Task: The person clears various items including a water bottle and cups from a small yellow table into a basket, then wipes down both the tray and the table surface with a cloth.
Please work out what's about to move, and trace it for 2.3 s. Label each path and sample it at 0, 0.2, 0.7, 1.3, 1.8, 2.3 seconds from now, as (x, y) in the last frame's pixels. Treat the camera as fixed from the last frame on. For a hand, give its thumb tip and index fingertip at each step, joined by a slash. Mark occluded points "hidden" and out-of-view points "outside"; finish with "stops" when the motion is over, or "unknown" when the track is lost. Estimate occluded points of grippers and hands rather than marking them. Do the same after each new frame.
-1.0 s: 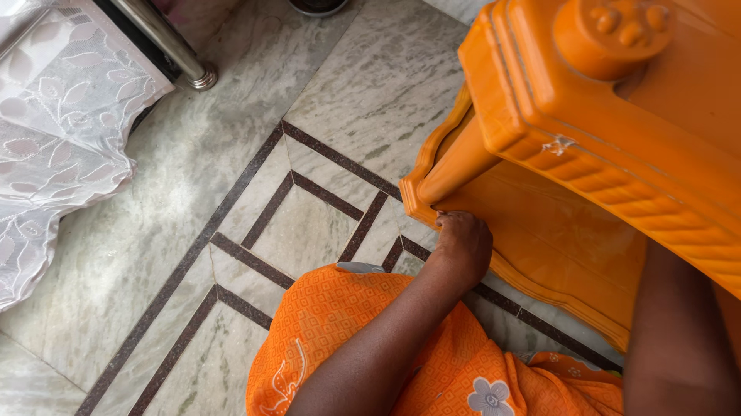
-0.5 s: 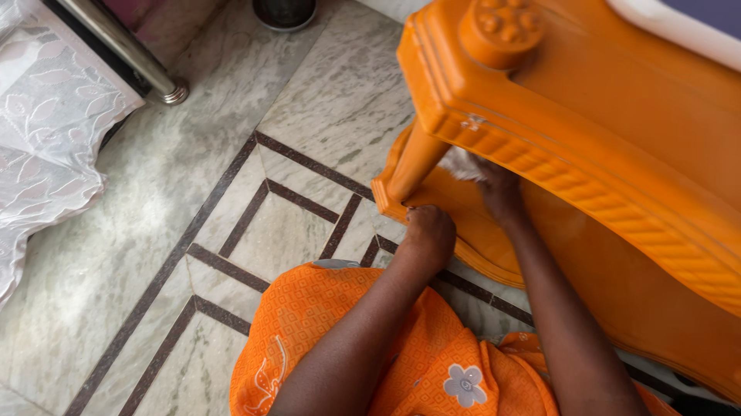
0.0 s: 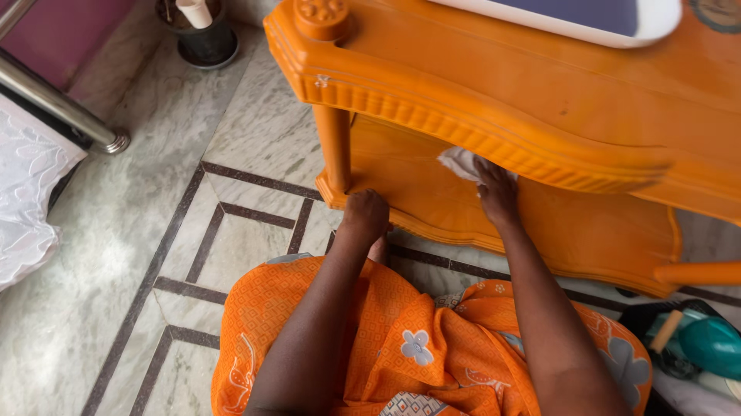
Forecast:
white cloth: (465, 164) (537, 186) (466, 190) (524, 211) (591, 230) (631, 240)
left hand: (391, 230)/(376, 212) (391, 231)/(376, 213) (393, 231)/(378, 213) (395, 231)/(379, 213) (394, 229)/(382, 210) (410, 229)/(412, 203)
right hand: (478, 185)/(475, 160) (526, 194)/(532, 171) (468, 214)/(463, 196) (509, 235)/(505, 208) (582, 260)/(576, 225) (599, 248)/(633, 235)

